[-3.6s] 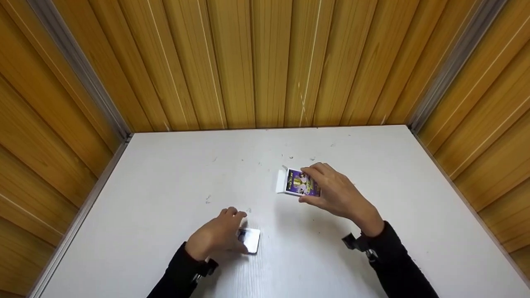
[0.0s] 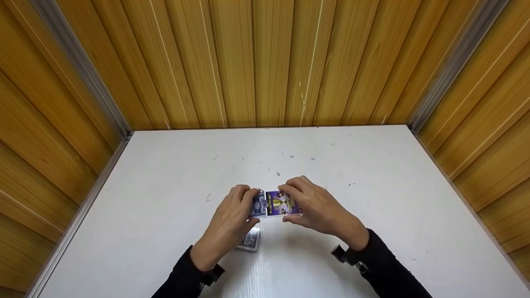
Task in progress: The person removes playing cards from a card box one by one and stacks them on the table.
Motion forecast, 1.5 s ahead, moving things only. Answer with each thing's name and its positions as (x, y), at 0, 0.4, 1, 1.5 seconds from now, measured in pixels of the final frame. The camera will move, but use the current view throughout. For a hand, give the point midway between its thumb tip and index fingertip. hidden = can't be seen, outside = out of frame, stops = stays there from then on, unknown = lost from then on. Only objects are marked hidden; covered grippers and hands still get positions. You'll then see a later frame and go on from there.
purple card box: (284, 203) (292, 193) (301, 183) (301, 182)
blue-backed playing card: (258, 204) (247, 201) (244, 224) (250, 233)
left hand: (262, 208) (248, 203) (241, 222) (247, 231)
right hand: (284, 206) (294, 197) (304, 188) (304, 188)

